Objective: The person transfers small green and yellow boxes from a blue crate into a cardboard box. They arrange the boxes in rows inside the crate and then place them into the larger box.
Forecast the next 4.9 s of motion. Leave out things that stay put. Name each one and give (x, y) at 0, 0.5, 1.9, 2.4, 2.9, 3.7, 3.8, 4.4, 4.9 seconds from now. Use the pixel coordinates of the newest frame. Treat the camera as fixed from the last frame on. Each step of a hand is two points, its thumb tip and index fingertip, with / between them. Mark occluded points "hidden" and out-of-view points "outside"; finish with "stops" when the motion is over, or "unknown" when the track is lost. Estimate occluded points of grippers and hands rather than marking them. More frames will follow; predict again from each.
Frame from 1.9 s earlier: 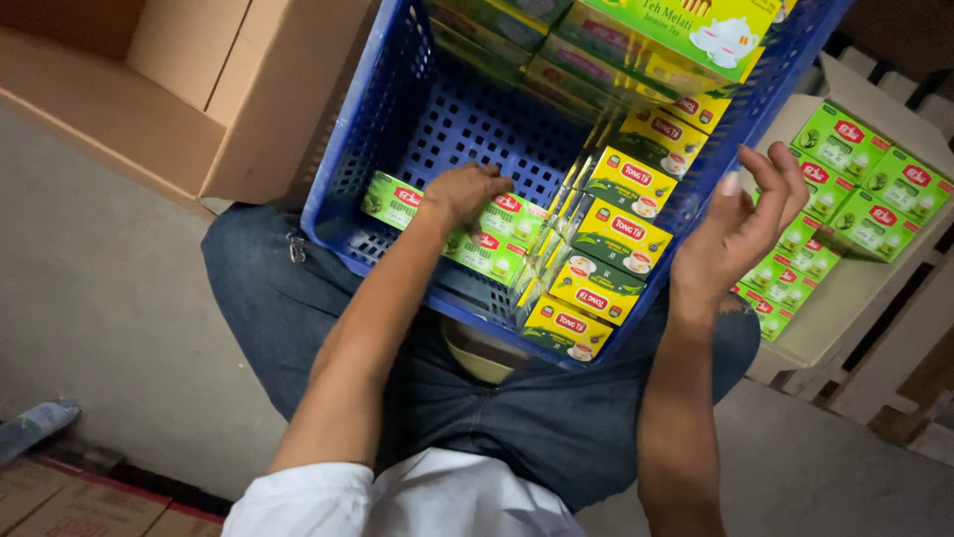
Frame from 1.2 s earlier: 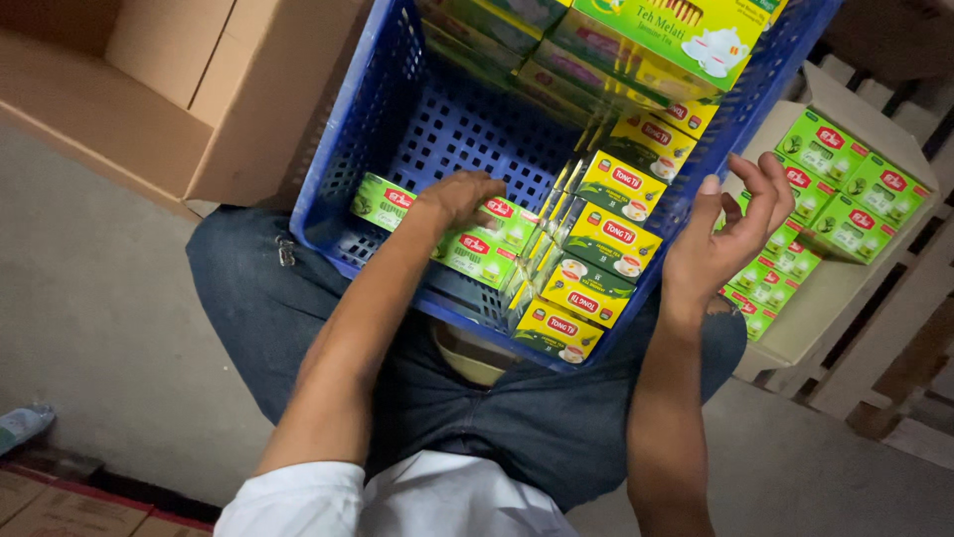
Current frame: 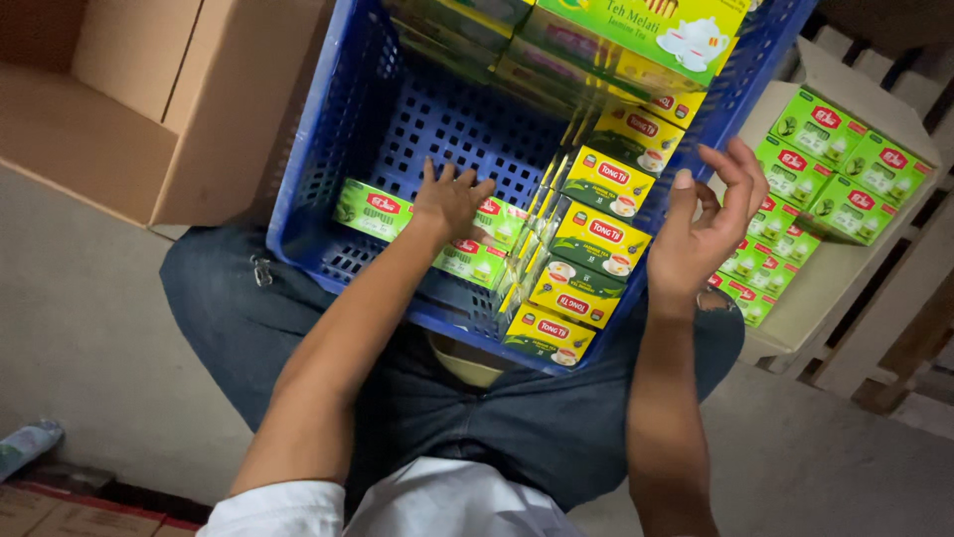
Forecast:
small green tea box: (853, 209) (853, 209) (832, 212) (837, 233) (923, 245) (586, 249) (552, 246) (472, 217) (414, 144)
right hand: (687, 174)/(705, 154) (691, 175)/(702, 153) (814, 248)/(866, 209) (804, 264)/(859, 240) (875, 278)/outside (596, 305)/(646, 217) (568, 298)/(607, 212) (526, 279)/(574, 179) (670, 206)/(707, 176)

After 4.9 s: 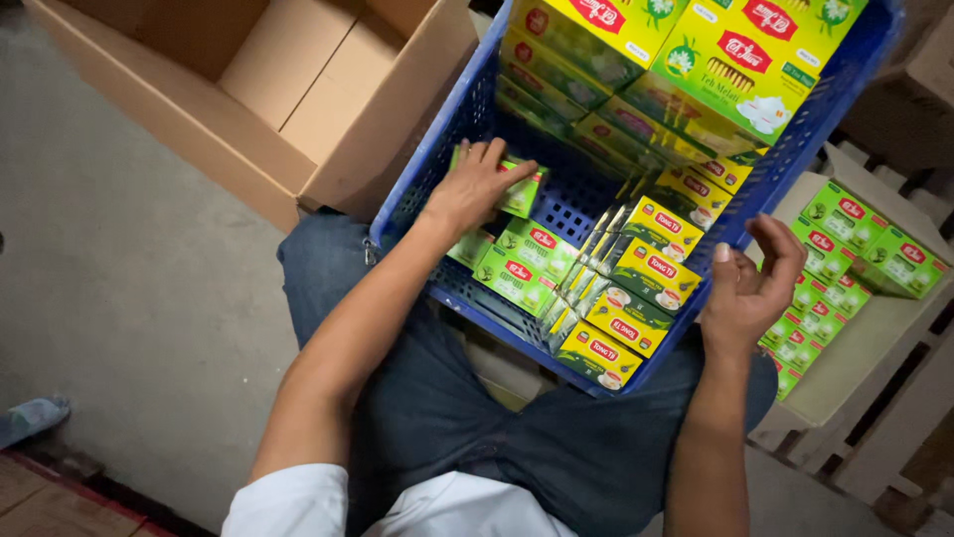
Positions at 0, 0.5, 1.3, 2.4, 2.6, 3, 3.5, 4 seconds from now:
small green tea box: (496, 179) (474, 205) (472, 210) (475, 214) (478, 212) (478, 208) (467, 200) (467, 200)
left hand: (487, 198)/(534, 164) (484, 206)/(515, 200) (473, 250)/(510, 199) (477, 245)/(504, 203) (496, 203)/(497, 206) (498, 209)/(526, 191) (526, 265)/(525, 212) (526, 260)/(540, 202)
right hand: (729, 246)/(762, 224) (721, 244)/(739, 227) (720, 235)/(737, 220) (719, 233)/(736, 217) (718, 240)/(739, 221) (721, 237)/(742, 217) (718, 233)/(737, 215) (736, 234)/(751, 218)

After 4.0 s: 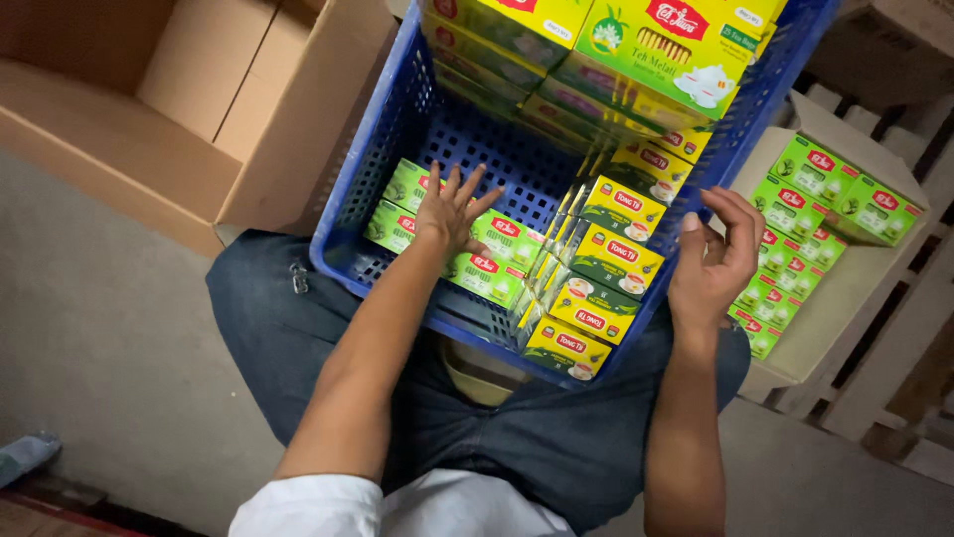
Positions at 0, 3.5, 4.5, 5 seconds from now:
small green tea box: (879, 209) (890, 321) (631, 290) (475, 170)
left hand: (489, 254)/(498, 192) (520, 274)/(516, 225) (611, 354)/(686, 286) (468, 215)/(490, 152)
right hand: (692, 216)/(706, 197) (911, 387)/outside (721, 423)/(825, 359) (676, 393)/(702, 370)

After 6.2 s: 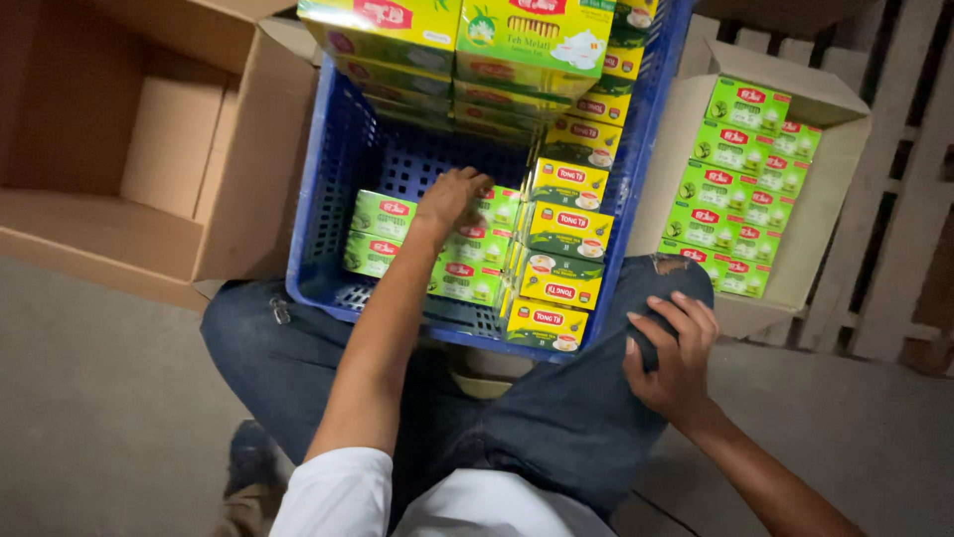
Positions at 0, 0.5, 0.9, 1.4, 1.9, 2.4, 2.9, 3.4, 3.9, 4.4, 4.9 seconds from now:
left hand: (477, 222)/(488, 190) (509, 222)/(505, 179) (501, 226)/(502, 182) (501, 233)/(498, 183) (496, 239)/(489, 185) (495, 238)/(486, 188) (487, 226)/(479, 179) (450, 242)/(443, 206) (442, 253)/(438, 212) (438, 254)/(430, 212) (433, 253)/(433, 216)
right hand: (630, 342)/(631, 319) (630, 341)/(631, 317) (643, 340)/(644, 319) (643, 339)/(646, 322) (653, 337)/(658, 320) (655, 335)/(660, 320) (672, 334)/(678, 317) (741, 278)/(756, 264) (757, 187)/(759, 181) (745, 136)/(763, 157) (769, 128)/(762, 147)

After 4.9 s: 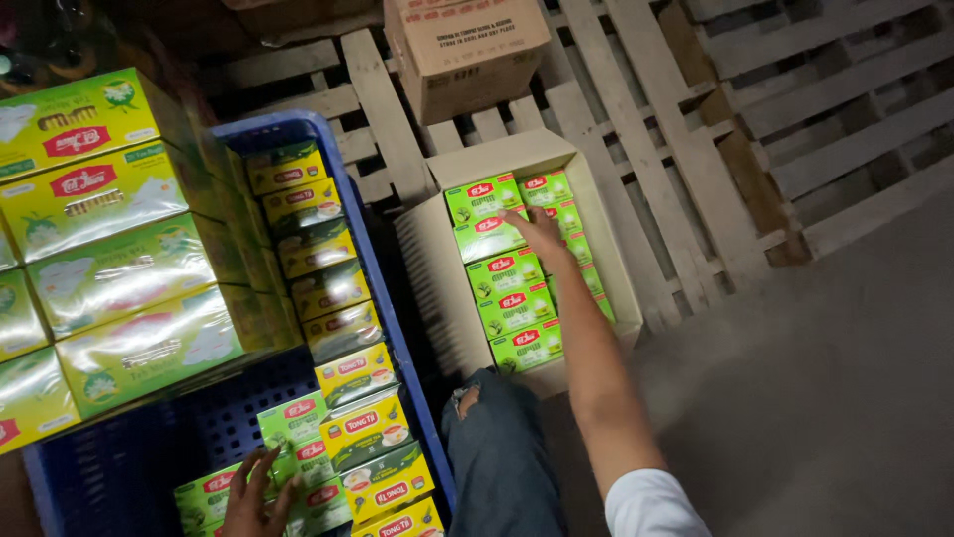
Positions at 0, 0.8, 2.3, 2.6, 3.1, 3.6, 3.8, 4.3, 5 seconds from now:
small green tea box: (492, 234) (516, 233) (245, 519) (185, 486) (278, 395) (309, 376) (313, 372) (284, 380) (290, 373)
left hand: (297, 484)/(278, 448) (280, 476)/(269, 444) (291, 535)/(219, 491) (225, 504)/(150, 473) (280, 394)/(276, 376) (305, 378)/(306, 364) (311, 378)/(312, 365) (328, 410)/(311, 385) (285, 392)/(257, 390)
right hand: (500, 212)/(517, 217) (523, 212)/(537, 203) (234, 501)/(238, 452) (302, 412)/(303, 375) (351, 379)/(354, 347) (320, 402)/(323, 364) (321, 404)/(323, 366) (330, 398)/(332, 361) (346, 397)/(350, 357)

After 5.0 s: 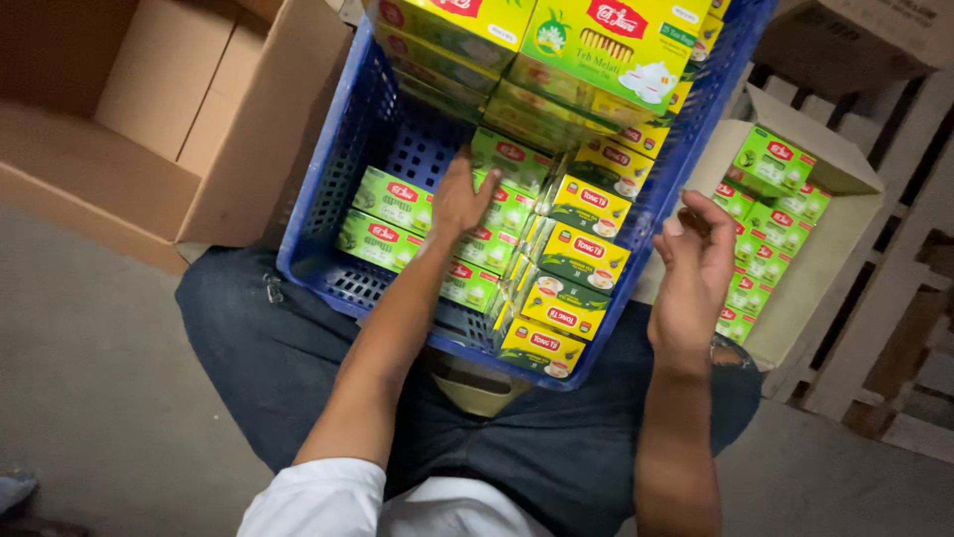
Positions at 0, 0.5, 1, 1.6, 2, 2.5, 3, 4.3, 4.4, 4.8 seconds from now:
small green tea box: (739, 243) (739, 243) (739, 243) (739, 243) (739, 243) (750, 236) (784, 228) (598, 251) (547, 280) (456, 222)
left hand: (496, 172)/(466, 150) (485, 165)/(461, 155) (494, 190)/(440, 197) (474, 188)/(444, 173) (470, 214)/(446, 214) (469, 203)/(449, 215) (457, 199)/(437, 205) (528, 329)/(521, 201) (515, 335)/(515, 216) (436, 258)/(440, 186)
right hand: (670, 225)/(692, 197) (667, 228)/(694, 199) (678, 228)/(704, 201) (707, 267)/(723, 236) (731, 283)/(734, 274) (773, 230)/(750, 252) (805, 223)/(812, 221) (641, 259)/(669, 212) (584, 276)/(616, 213) (585, 248)/(595, 208)

